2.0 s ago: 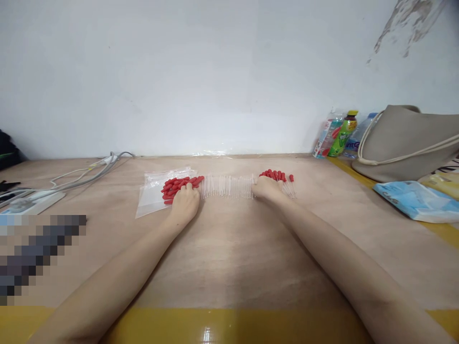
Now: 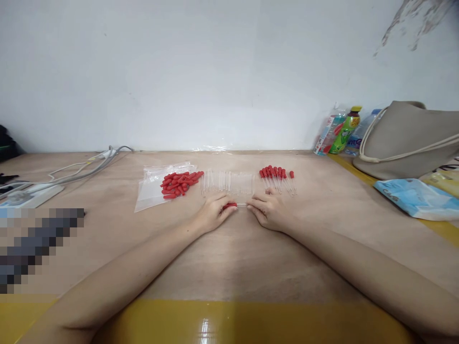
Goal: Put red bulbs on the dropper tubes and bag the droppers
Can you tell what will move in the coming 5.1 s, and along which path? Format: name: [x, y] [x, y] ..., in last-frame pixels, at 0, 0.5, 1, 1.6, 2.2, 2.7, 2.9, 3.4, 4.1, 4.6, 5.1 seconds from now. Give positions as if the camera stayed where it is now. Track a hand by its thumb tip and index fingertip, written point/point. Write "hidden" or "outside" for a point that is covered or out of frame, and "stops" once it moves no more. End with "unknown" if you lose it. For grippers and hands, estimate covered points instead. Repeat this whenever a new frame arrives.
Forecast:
red rubber bulb: [231, 204] [233, 204] [233, 207] [234, 207] [232, 206] [232, 205] [232, 202] [272, 170] hidden hidden hidden
left hand: [236, 208]/[236, 207] [236, 207]/[239, 203] [235, 210]/[239, 208] [236, 211]/[239, 210] [233, 210]/[237, 205] [234, 209]/[237, 205] [233, 207]/[235, 200] [231, 207]/[233, 205] [229, 204]/[231, 201] [194, 182]/[191, 178] [192, 179]/[190, 179]
right hand: [250, 206]/[248, 207] [250, 204]/[248, 204] [248, 209]/[242, 209] [243, 209]/[239, 212] [248, 208]/[241, 209] [246, 207]/[240, 208] [247, 204]/[246, 205] [271, 173]/[274, 180] [256, 182]/[258, 187] [260, 182]/[262, 183] [262, 192]/[262, 195]

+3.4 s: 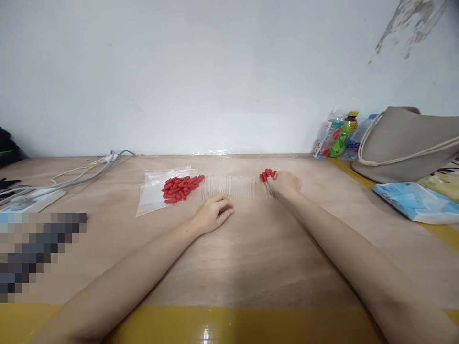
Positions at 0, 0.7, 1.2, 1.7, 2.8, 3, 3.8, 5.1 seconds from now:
red rubber bulb: hidden hidden hidden hidden [228, 200] [229, 200] [236, 208] [234, 210]
clear dropper tube: hidden hidden hidden [258, 194] [248, 200] [247, 200] [245, 207] [242, 210]
left hand: [232, 211]/[234, 209] [230, 208]/[232, 205] [195, 186]/[192, 182] [193, 183]/[191, 183] [232, 203]/[229, 202] [232, 203]/[229, 198] [237, 210]/[240, 211] [238, 214]/[241, 211]
right hand: [271, 177]/[274, 183] [257, 186]/[259, 191] [261, 185]/[262, 187] [262, 196]/[262, 198] [255, 203]/[253, 204] [253, 204]/[251, 204] [251, 207]/[249, 210] [246, 211]/[241, 213]

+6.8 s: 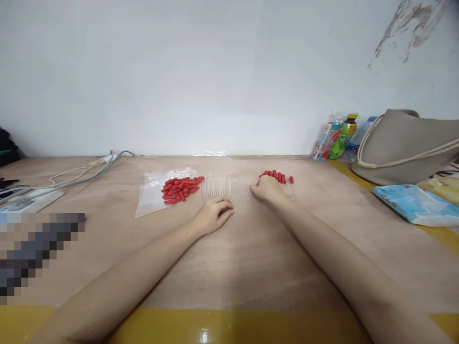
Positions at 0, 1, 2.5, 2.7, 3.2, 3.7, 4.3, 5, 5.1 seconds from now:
red rubber bulb: hidden hidden [238, 212] [235, 215] [235, 217] [247, 192] [259, 179] stops
clear dropper tube: hidden [257, 194] [247, 211] [246, 213] [246, 217] [259, 197] hidden hidden hidden
left hand: [232, 211]/[234, 211] [203, 188]/[198, 191] [240, 215]/[242, 215] [241, 217]/[240, 216] [241, 220]/[242, 216] [235, 213]/[236, 201] [235, 214]/[235, 211] [225, 202]/[224, 203] [214, 194]/[213, 194]
right hand: [255, 186]/[257, 188] [263, 200]/[258, 197] [253, 212]/[248, 211] [253, 214]/[250, 215] [248, 216]/[249, 218] [262, 199]/[259, 203] [259, 182]/[263, 188] [252, 188]/[253, 191] [253, 188]/[253, 191]

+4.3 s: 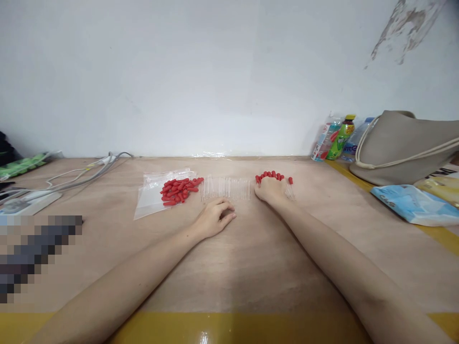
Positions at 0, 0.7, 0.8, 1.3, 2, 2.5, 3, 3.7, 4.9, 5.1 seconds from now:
red rubber bulb: hidden hidden hidden hidden [228, 207] [233, 205] [233, 205] [235, 212] [265, 176] hidden
clear dropper tube: hidden hidden hidden [259, 192] [250, 204] [248, 204] [246, 208] [246, 212] hidden hidden
left hand: [234, 215]/[235, 213] [225, 204]/[224, 204] [213, 195]/[213, 196] [198, 188]/[198, 189] [233, 209]/[232, 210] [236, 208]/[234, 204] [234, 207]/[237, 206] [238, 216]/[239, 214] [233, 213]/[234, 213] [233, 213]/[234, 213]
right hand: [259, 183]/[262, 188] [251, 189]/[252, 192] [252, 189]/[253, 192] [263, 198]/[259, 193] [256, 208]/[253, 208] [254, 209]/[252, 209] [252, 212]/[250, 213] [252, 214]/[250, 214] [263, 181]/[266, 190] [260, 180]/[264, 185]

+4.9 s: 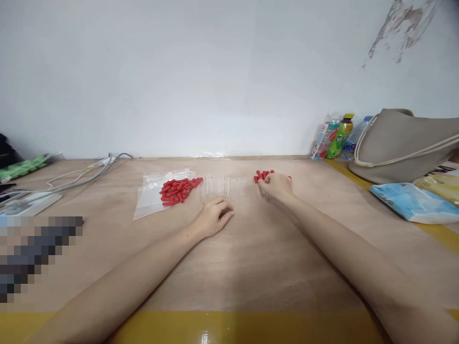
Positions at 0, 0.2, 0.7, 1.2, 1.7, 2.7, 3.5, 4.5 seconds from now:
red rubber bulb: hidden hidden hidden hidden hidden [227, 205] [230, 213] [231, 219]
clear dropper tube: hidden hidden hidden hidden [253, 191] [242, 207] [243, 213] [244, 218]
left hand: [233, 213]/[233, 212] [232, 213]/[233, 213] [231, 211]/[231, 210] [196, 186]/[196, 183] [195, 183]/[196, 182] [233, 210]/[231, 202] [236, 217]/[237, 214] [237, 221]/[240, 217]
right hand: [262, 181]/[265, 190] [259, 179]/[263, 185] [246, 186]/[249, 189] [244, 187]/[246, 190] [257, 196]/[260, 198] [251, 210]/[246, 208] [250, 214]/[246, 214] [243, 215]/[247, 225]

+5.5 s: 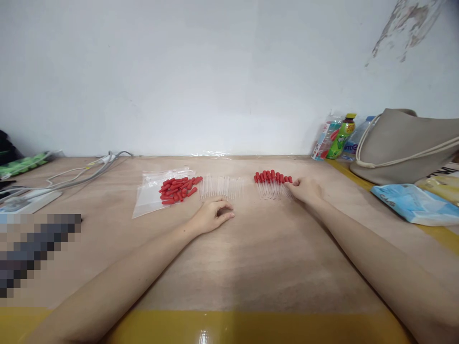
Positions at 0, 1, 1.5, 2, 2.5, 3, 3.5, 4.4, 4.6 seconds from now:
red rubber bulb: hidden hidden hidden [230, 201] [229, 202] [229, 208] [229, 213] [230, 208] [248, 183]
clear dropper tube: hidden hidden [249, 192] [246, 200] [244, 203] [243, 208] [243, 212] [242, 209] [260, 190]
left hand: [233, 214]/[234, 211] [196, 189]/[192, 189] [200, 185]/[201, 179] [232, 210]/[226, 203] [234, 208]/[225, 206] [234, 210]/[236, 209] [235, 216]/[236, 214] [233, 213]/[233, 203] [230, 211]/[228, 199]
right hand: [287, 184]/[293, 190] [245, 188]/[247, 191] [255, 197]/[252, 193] [253, 204]/[251, 204] [249, 207]/[249, 208] [250, 210]/[248, 213] [249, 211]/[245, 212] [247, 208]/[247, 213] [257, 190]/[260, 197]

